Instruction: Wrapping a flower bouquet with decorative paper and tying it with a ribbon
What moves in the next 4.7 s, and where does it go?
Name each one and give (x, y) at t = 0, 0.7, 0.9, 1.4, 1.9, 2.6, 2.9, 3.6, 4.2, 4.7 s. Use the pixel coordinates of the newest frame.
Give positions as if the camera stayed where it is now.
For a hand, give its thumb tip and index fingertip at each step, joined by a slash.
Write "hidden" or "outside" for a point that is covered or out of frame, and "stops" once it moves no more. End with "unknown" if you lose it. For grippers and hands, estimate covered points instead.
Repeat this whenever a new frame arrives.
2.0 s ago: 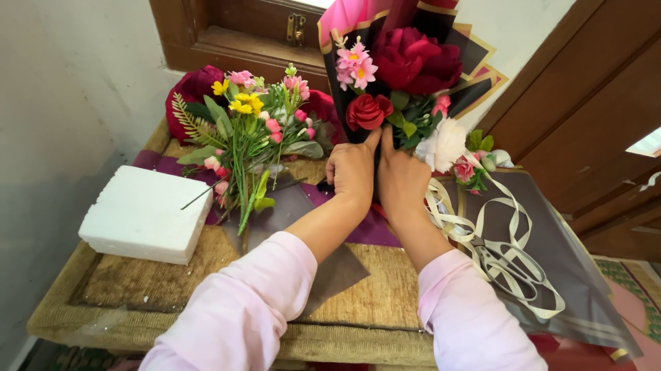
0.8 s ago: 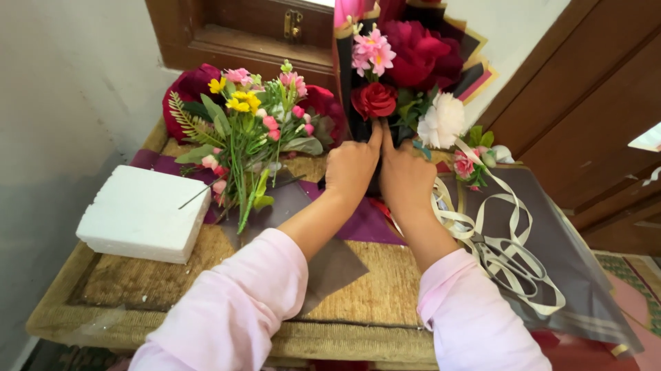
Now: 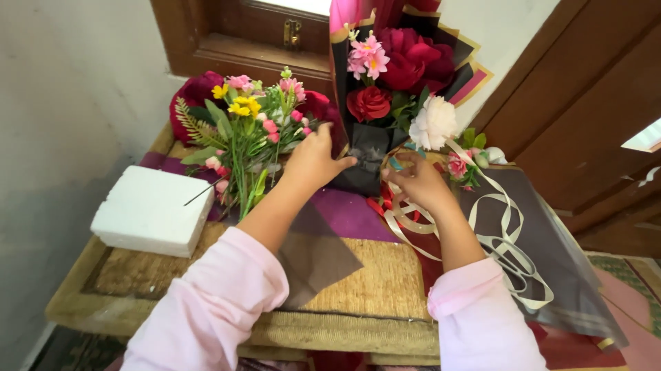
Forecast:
bouquet wrapped in black and pink paper: (390, 93) (390, 93) (410, 40) (399, 68) (395, 77) (390, 82) stops
left hand: (353, 164)/(326, 129) (413, 82)/(426, 78) (410, 61)/(425, 46) (385, 68)/(384, 68) (377, 83)/(377, 71) (384, 63)/(368, 76) (376, 78)/(393, 37) (382, 75)/(375, 70) (389, 66)/(393, 29) (391, 69)/(388, 49)
right hand: (384, 175)/(400, 161) (438, 89)/(439, 66) (411, 69)/(418, 48) (410, 98)/(407, 89) (433, 57)/(436, 49) (426, 62)/(431, 45) (420, 71)/(414, 71) (418, 63)/(420, 78) (426, 88)/(423, 104) (428, 83)/(425, 96)

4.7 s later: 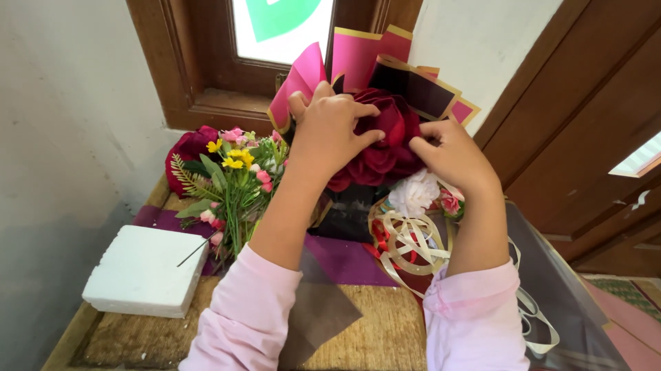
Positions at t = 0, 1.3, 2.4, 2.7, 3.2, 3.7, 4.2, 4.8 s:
bouquet wrapped in black and pink paper: (382, 144) (382, 148) (381, 150) (388, 149) (382, 149) (385, 145) (408, 141) (368, 226)
left hand: (379, 135)/(375, 116) (388, 137)/(380, 122) (380, 149)/(357, 81) (384, 108)/(385, 79) (360, 151)/(360, 138) (339, 204)/(326, 201) (358, 223)/(347, 182) (442, 330)/(441, 312)
right hand: (416, 143)/(415, 155) (429, 138)/(427, 159) (409, 159)/(399, 103) (412, 154)/(409, 99) (415, 170)/(400, 139) (389, 237)/(400, 226) (382, 214)/(410, 193) (447, 266)/(431, 239)

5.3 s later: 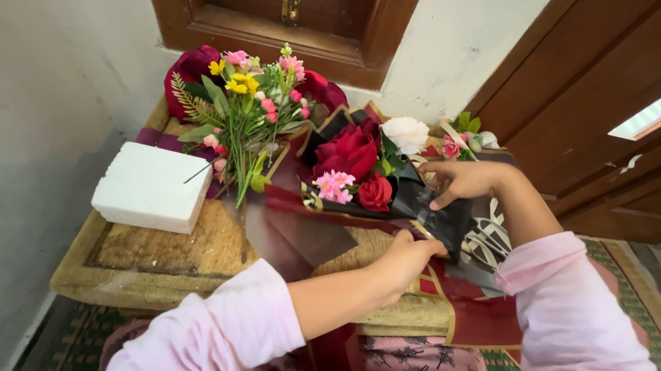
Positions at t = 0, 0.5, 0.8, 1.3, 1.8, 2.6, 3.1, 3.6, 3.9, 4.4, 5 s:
bouquet wrapped in black and pink paper: (372, 173) (370, 187) (371, 185) (361, 183) (337, 172) (340, 174) (344, 186) (366, 181) (367, 197) (365, 182) (365, 178)
left hand: (440, 247)/(438, 246) (432, 247)/(432, 247) (439, 234)/(433, 235) (461, 202)/(453, 194) (441, 179)/(432, 166) (423, 254)/(423, 255) (316, 191)/(315, 186) (342, 203)/(342, 174) (374, 168)/(365, 164) (373, 168)/(368, 149) (355, 170)/(347, 161)
right hand: (437, 207)/(421, 173) (433, 207)/(416, 167) (432, 198)/(419, 171) (408, 156)/(385, 141) (370, 136)/(347, 116) (462, 198)/(443, 181) (353, 224)/(347, 229) (392, 219)/(390, 216) (397, 183)/(390, 183) (396, 168)/(388, 159) (384, 167)/(385, 161)

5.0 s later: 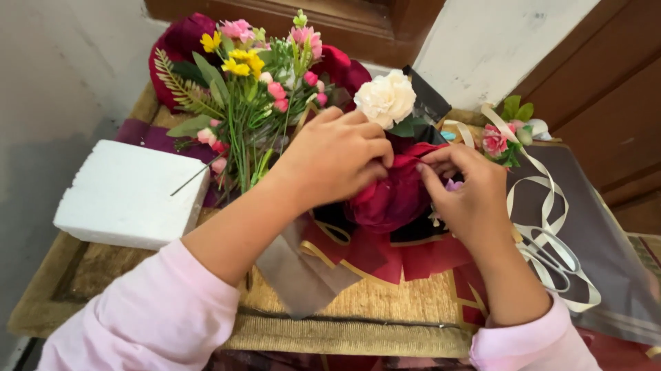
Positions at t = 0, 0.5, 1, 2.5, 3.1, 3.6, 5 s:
left hand: (386, 174)/(376, 162) (350, 165)/(368, 132) (367, 194)/(348, 174) (363, 199)/(350, 184) (363, 200)/(350, 180) (362, 193)/(358, 195) (396, 174)/(388, 148)
right hand: (421, 170)/(423, 162) (419, 160)/(419, 158) (411, 166)/(423, 155) (382, 188)/(384, 169) (381, 214)/(380, 171) (378, 208)/(380, 184) (424, 175)/(432, 173)

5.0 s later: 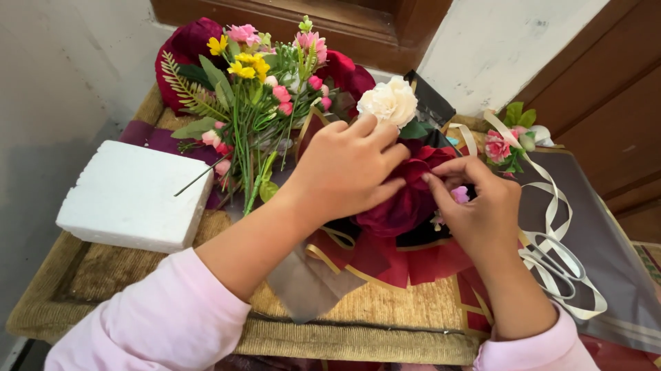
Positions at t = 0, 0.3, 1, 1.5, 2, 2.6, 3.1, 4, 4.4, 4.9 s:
bouquet wrapped in black and pink paper: (403, 180) (397, 181) (399, 182) (394, 175) (378, 168) (379, 168) (377, 176) stops
left hand: (400, 177)/(391, 151) (390, 147)/(381, 139) (380, 139)/(374, 138) (358, 182)/(344, 169) (336, 161)/(323, 155) (355, 157)/(332, 167) (328, 171)/(316, 165) (340, 173)/(322, 177) (334, 152)/(319, 158) (345, 193)/(328, 189)
right hand: (427, 178)/(435, 176) (433, 179)/(435, 178) (428, 184)/(430, 180) (407, 188)/(402, 181) (395, 154)/(395, 146) (378, 157)/(383, 149) (379, 151)/(391, 154) (383, 159)/(393, 162) (355, 185)/(358, 187) (371, 175)/(369, 170)

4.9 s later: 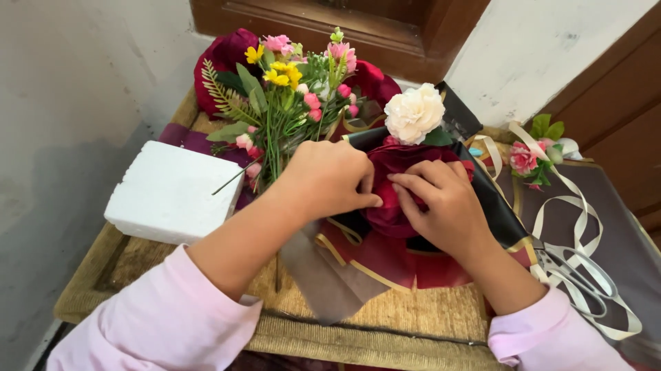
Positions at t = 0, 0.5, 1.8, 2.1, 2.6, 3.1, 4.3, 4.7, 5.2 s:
bouquet wrapped in black and pink paper: (403, 183) (404, 185) (408, 187) (413, 181) stops
left hand: (371, 201)/(355, 196) (363, 176)/(346, 184) (373, 190)/(346, 197) (396, 204)/(388, 213) (390, 195)/(386, 200) (397, 211)/(391, 216) (403, 229)/(398, 231) (408, 234)/(404, 237) (404, 237)/(396, 241)
right hand: (397, 184)/(395, 179) (406, 185)/(400, 181) (419, 190)/(414, 183) (428, 219)/(424, 210) (443, 220)/(439, 215) (446, 228)/(442, 223) (455, 225)/(447, 215) (459, 230)/(446, 222) (458, 223)/(448, 220)

